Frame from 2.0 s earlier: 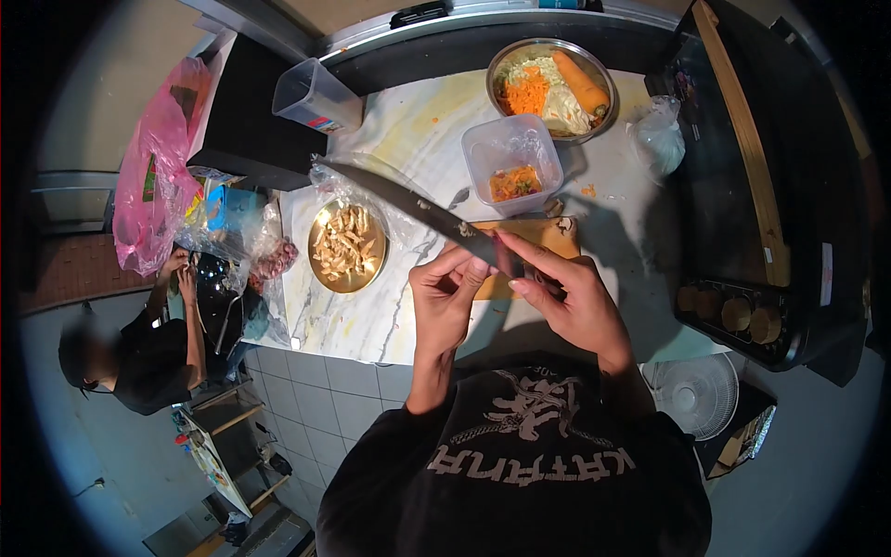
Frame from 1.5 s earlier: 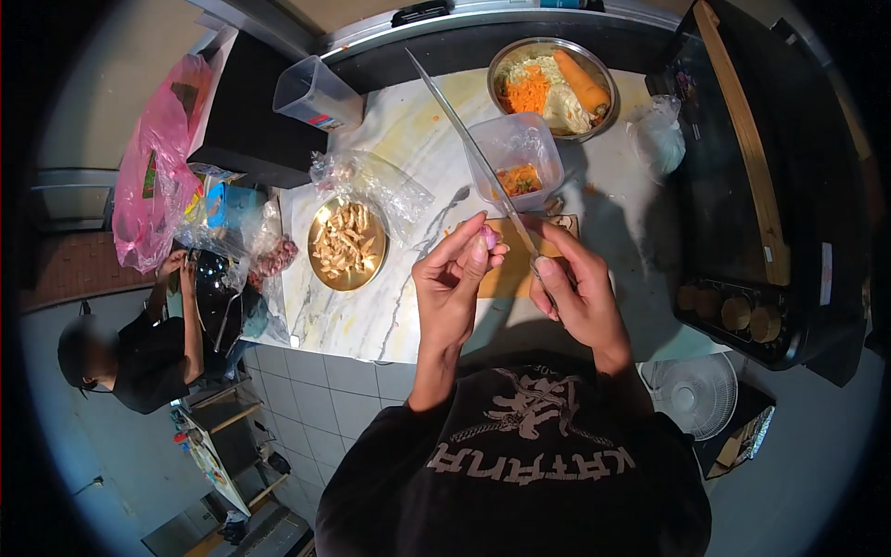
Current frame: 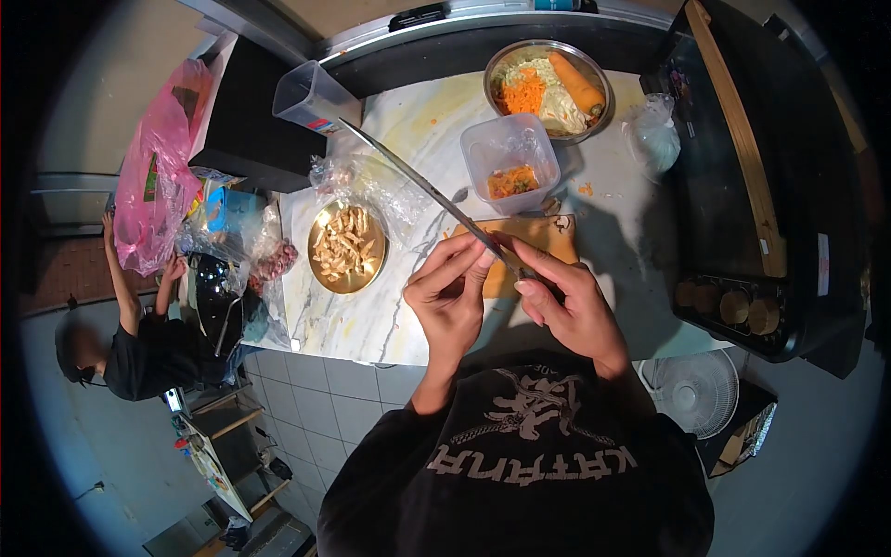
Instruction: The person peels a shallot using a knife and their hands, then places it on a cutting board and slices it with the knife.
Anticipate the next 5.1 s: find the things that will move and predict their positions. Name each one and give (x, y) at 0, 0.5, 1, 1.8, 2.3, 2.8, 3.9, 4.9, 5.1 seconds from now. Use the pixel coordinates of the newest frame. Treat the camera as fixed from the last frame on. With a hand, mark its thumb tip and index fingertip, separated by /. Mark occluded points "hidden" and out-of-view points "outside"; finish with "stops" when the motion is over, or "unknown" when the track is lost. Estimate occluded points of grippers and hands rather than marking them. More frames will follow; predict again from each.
large kitchen knife: (444, 203) (472, 176) (441, 195) (439, 198) (449, 192) (448, 191) (453, 192) (456, 192) (462, 183)
right hand: (520, 287)/(507, 243) (536, 266)/(517, 231) (518, 281)/(503, 234) (521, 288)/(511, 231) (525, 290)/(516, 235) (517, 290)/(506, 235) (520, 284)/(510, 235) stops

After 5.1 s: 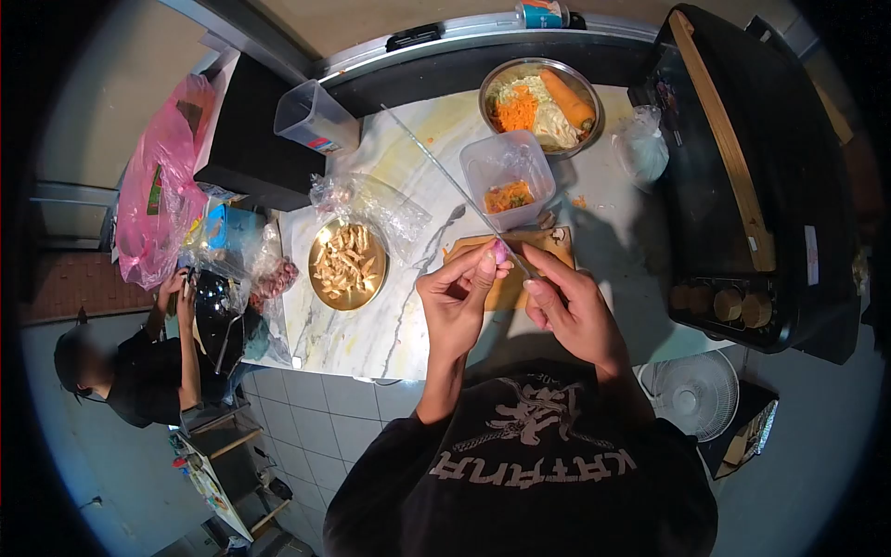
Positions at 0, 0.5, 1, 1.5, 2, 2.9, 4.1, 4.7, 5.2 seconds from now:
large kitchen knife: (465, 198) (460, 204) (458, 208) (459, 209) (461, 204) (457, 207) (477, 197) (521, 192) (500, 202)
small purple shallot: (500, 253) (498, 253) (501, 257) (502, 257) (500, 255) (501, 254) (502, 253) (518, 263) (519, 272)
left hand: (494, 262)/(497, 241) (491, 257)/(495, 242) (493, 260)/(497, 244) (493, 260)/(496, 244) (490, 260)/(498, 245) (491, 260)/(496, 243) (493, 261)/(500, 243) (512, 270)/(516, 250) (514, 273)/(521, 255)
right hand: (528, 288)/(516, 244) (528, 287)/(518, 244) (524, 294)/(520, 247) (526, 296)/(519, 242) (532, 289)/(523, 247) (529, 298)/(517, 247) (540, 288)/(528, 248) (550, 268)/(545, 265) (537, 270)/(537, 268)

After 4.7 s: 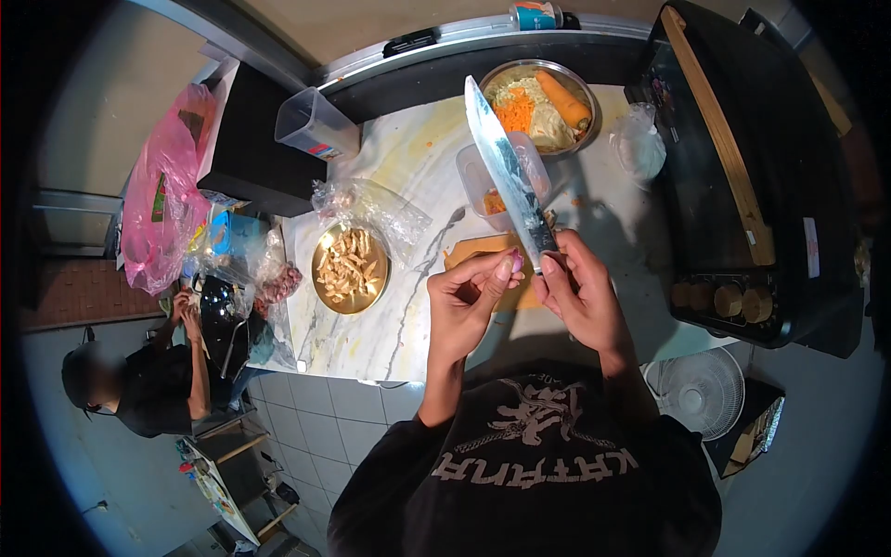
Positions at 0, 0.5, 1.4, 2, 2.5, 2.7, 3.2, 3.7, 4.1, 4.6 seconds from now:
large kitchen knife: (515, 192) (494, 203) (467, 216) (452, 232) (449, 256) (449, 252) (452, 242) (479, 212) (442, 269) (453, 253)
small purple shallot: (514, 263) (515, 272) (505, 263) (502, 267) (501, 265) (499, 265) (499, 273) (497, 269) (490, 262) (497, 278)
left hand: (508, 270)/(512, 250) (509, 273)/(517, 255) (497, 267)/(506, 257) (493, 268)/(500, 258) (492, 276)/(502, 263) (490, 276)/(499, 265) (490, 275)/(499, 264) (488, 274)/(494, 258) (480, 278)/(483, 260) (490, 278)/(492, 266)
right hand: (545, 267)/(541, 264) (532, 270)/(533, 268) (525, 271)/(530, 268) (530, 282)/(527, 275) (525, 287)/(520, 266) (524, 290)/(523, 251) (521, 289)/(512, 257) (543, 271)/(536, 241) (514, 298)/(497, 248) (524, 288)/(509, 255)

